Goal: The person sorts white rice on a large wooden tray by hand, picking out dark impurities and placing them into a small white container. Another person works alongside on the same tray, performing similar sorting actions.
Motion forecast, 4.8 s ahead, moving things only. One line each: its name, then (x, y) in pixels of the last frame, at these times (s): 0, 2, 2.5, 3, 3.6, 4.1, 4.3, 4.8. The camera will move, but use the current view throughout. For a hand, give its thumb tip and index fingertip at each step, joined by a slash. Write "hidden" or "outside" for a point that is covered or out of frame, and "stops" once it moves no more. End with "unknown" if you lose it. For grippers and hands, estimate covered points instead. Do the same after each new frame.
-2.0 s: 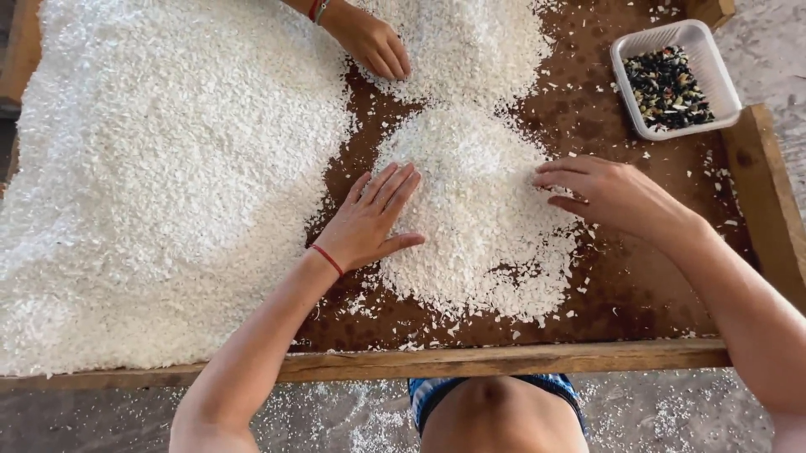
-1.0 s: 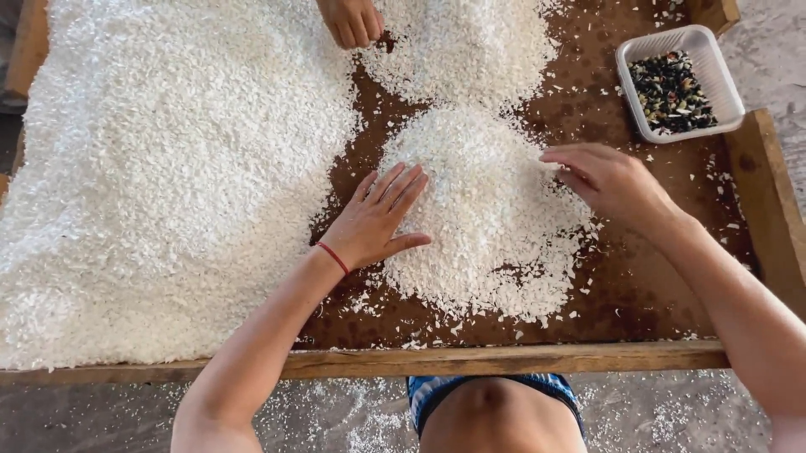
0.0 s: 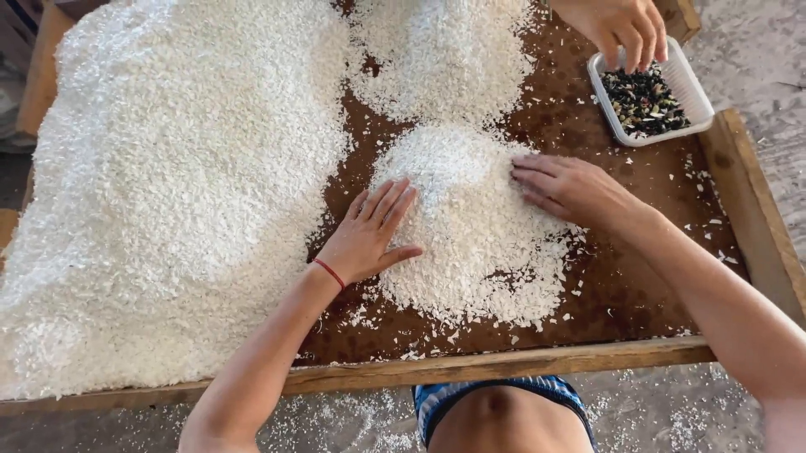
small pile of white rice: (466, 223) (383, 248) (383, 248) (383, 248) (439, 234) (443, 236) stops
left hand: (424, 254)/(416, 192) (422, 263)/(407, 198) (427, 257)/(412, 193) (421, 259)/(412, 193) (414, 257)/(408, 188) (411, 254)/(403, 184) stops

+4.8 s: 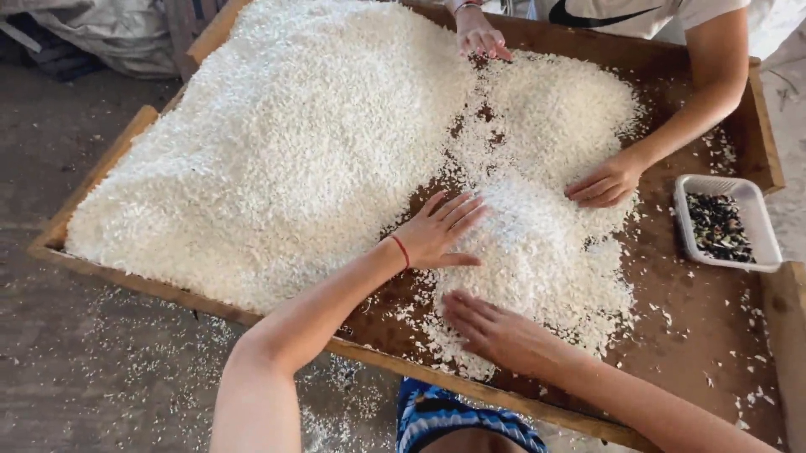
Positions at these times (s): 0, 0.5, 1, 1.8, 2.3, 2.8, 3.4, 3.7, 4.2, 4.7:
left hand: (478, 266)/(489, 207) (483, 262)/(491, 203) (420, 342)/(443, 305) (442, 321)/(467, 258) (447, 289)/(464, 239) (452, 312)/(476, 253) (485, 349)/(511, 296) (482, 349)/(505, 297) (478, 344)/(502, 288) (474, 341)/(499, 289)
right hand: (461, 353)/(440, 313) (535, 320)/(517, 308) (570, 293)/(541, 275) (549, 315)/(527, 297) (544, 318)/(530, 303) (540, 319)/(526, 301) (533, 314)/(526, 303) (537, 304)/(526, 294) (515, 291)/(516, 288) (513, 294)/(515, 289)

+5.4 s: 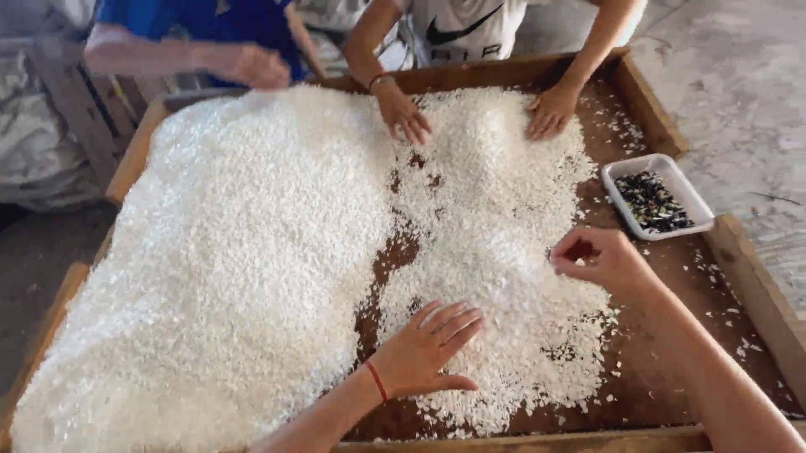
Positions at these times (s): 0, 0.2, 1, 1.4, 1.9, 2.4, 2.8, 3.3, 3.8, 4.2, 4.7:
small pile of white rice: (494, 308) (494, 308) (494, 308) (494, 308) (494, 308) (493, 298) (492, 297) (486, 297) (481, 300) (478, 304) (478, 307)
small dark impurity: (554, 262) (642, 206) hidden hidden hidden hidden hidden hidden hidden hidden hidden
left hand: (474, 390)/(484, 322) (476, 392)/(487, 321) (471, 391)/(479, 324) (478, 429)/(497, 366) (459, 379)/(473, 341) (439, 337)/(432, 336) (428, 331)/(440, 326) (402, 396)/(403, 352) (375, 400)/(365, 358) (377, 399)/(361, 357) (371, 397)/(357, 356)
right hand: (558, 266)/(557, 262) (648, 198)/(651, 197) (652, 203)/(650, 198) (513, 306)/(510, 301) (499, 363)/(498, 347) (501, 390)/(487, 387) (478, 419)/(470, 413) (477, 380)/(455, 365) (423, 424)/(390, 385) (408, 408)/(380, 359) (406, 366)/(385, 321)

